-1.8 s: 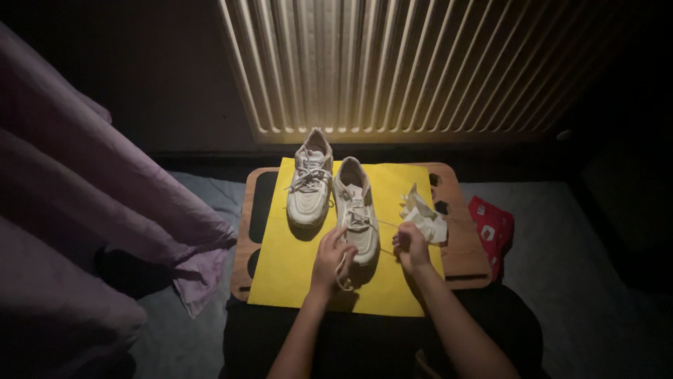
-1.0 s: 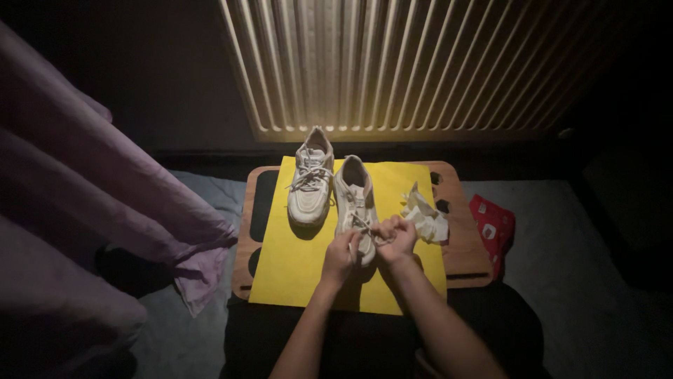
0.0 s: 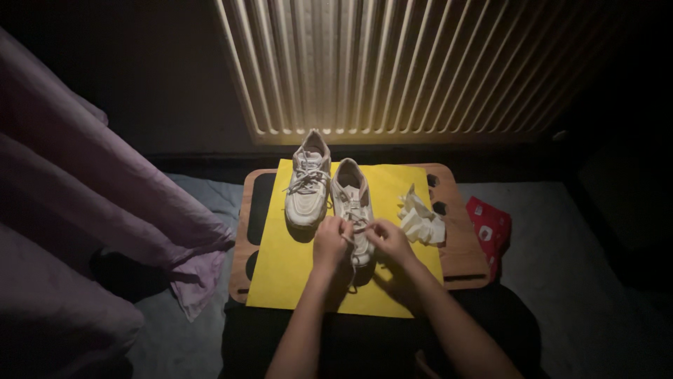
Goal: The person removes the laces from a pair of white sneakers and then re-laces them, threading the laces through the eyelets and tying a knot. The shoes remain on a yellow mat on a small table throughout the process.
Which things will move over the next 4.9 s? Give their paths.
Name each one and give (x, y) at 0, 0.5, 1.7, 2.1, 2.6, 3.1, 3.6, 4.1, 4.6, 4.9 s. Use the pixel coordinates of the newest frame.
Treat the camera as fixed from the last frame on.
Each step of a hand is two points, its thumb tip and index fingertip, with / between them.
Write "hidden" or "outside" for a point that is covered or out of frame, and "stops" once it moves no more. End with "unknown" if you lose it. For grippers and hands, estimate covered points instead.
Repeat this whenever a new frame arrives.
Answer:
left hand: (351, 223)/(344, 228) (332, 238)/(334, 231) (353, 237)/(353, 228) (353, 235)/(351, 232) (358, 218)/(352, 217) (352, 218)/(348, 220) (356, 216)/(349, 219) (357, 216)/(355, 215) stops
right hand: (366, 234)/(367, 230) (373, 239)/(373, 245) (371, 220)/(372, 217) (370, 213)/(368, 211) (373, 208)/(372, 207) (371, 212)/(368, 211) (370, 215)/(368, 215) (373, 216)/(373, 209) (367, 217)/(368, 209) (366, 218)/(366, 210)

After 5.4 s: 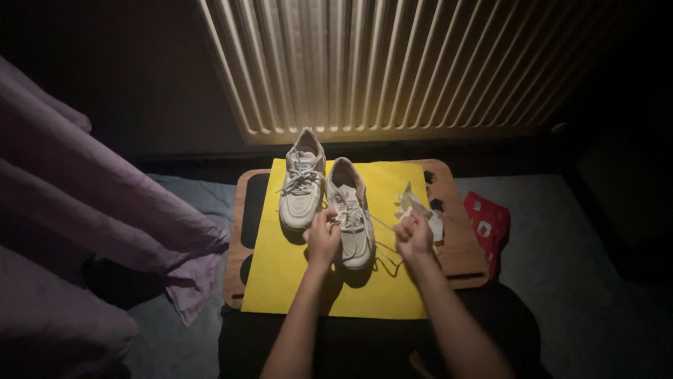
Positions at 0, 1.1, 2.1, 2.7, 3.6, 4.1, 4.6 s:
white shoelace: (365, 220) (361, 219) (351, 218) stops
left hand: (337, 224)/(332, 212) (348, 233)/(328, 212) (329, 207)/(324, 201) (344, 233)/(333, 217) (351, 240)/(340, 227) (347, 241)/(336, 228) (347, 241)/(332, 225)
right hand: (406, 211)/(402, 212) (392, 232)/(396, 231) (365, 220)/(368, 214) (365, 216)/(361, 212) (363, 237)/(366, 224) stops

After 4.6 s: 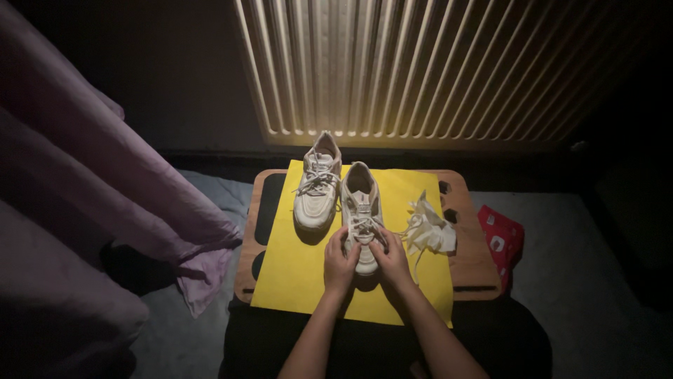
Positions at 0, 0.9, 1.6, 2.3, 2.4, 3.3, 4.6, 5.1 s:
left hand: (359, 245)/(346, 228) (361, 244)/(353, 226) (340, 244)/(339, 239) (379, 245)/(380, 236) (378, 246)/(378, 239) (360, 212)/(359, 212) (375, 233)/(358, 203) (370, 241)/(346, 211)
right hand: (371, 245)/(378, 229) (373, 248)/(378, 230) (438, 226)/(429, 215) (373, 244)/(365, 246) (372, 248)/(365, 247) (366, 219)/(379, 208) (420, 212)/(415, 213) (436, 228)/(438, 236)

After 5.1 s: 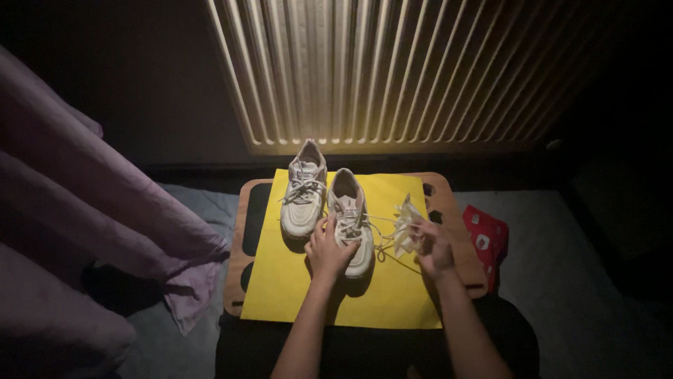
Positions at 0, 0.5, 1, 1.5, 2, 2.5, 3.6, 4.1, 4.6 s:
white shoelace: (363, 226) (363, 225) (361, 233) (357, 225) (351, 226) (348, 231) (347, 233) (357, 225) (361, 225)
left hand: (358, 245)/(333, 216) (359, 244)/(338, 215) (358, 240)/(357, 234) (331, 238)/(330, 235) (365, 255)/(368, 246) (331, 219)/(329, 218) (342, 219)/(338, 218) (372, 256)/(338, 216) (365, 255)/(324, 215)
right hand: (422, 229)/(424, 236) (391, 231)/(392, 231) (369, 248)/(369, 248) (407, 220)/(401, 211) (367, 222)/(353, 219) (360, 225)/(357, 215) (347, 221)/(346, 215) (372, 213)/(369, 213) (398, 217)/(395, 214)

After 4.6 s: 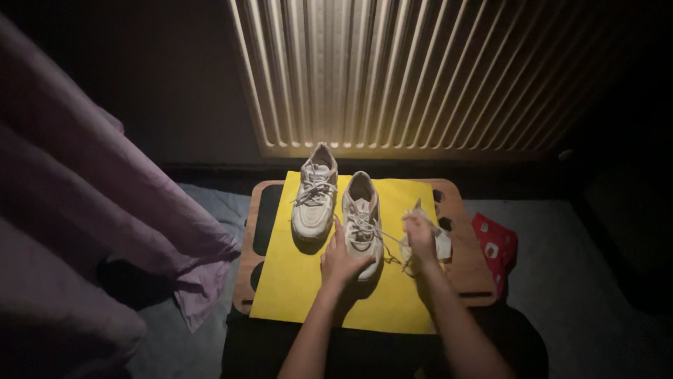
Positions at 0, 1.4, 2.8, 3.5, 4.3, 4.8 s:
left hand: (373, 259)/(334, 217) (369, 243)/(368, 223) (367, 259)/(372, 250) (372, 247)/(367, 245) (339, 223)/(341, 211) (348, 219)/(349, 208)
right hand: (407, 223)/(404, 219) (389, 246)/(394, 230) (407, 235)/(396, 220) (379, 245)/(373, 236) (377, 208)/(374, 205) (397, 203)/(394, 200)

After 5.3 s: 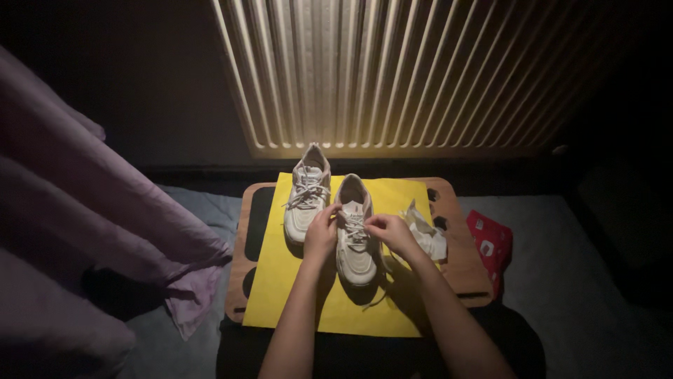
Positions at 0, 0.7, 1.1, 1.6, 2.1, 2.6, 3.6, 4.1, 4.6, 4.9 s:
left hand: (337, 219)/(338, 203) (335, 216)/(337, 211) (340, 220)/(337, 217) (343, 221)/(342, 217) (342, 219)/(339, 215) (343, 216)/(339, 214) (339, 219)/(340, 213) (340, 219)/(339, 216) (343, 220)/(340, 213) (347, 236)/(339, 214)
right hand: (367, 229)/(367, 225) (357, 215)/(355, 207) (354, 225)/(350, 216) (352, 221)/(350, 213) (352, 219)/(349, 212) (351, 217)/(350, 212) (352, 218)/(352, 213) (354, 216)/(353, 212) (355, 211)/(353, 210) (412, 203)/(407, 202)

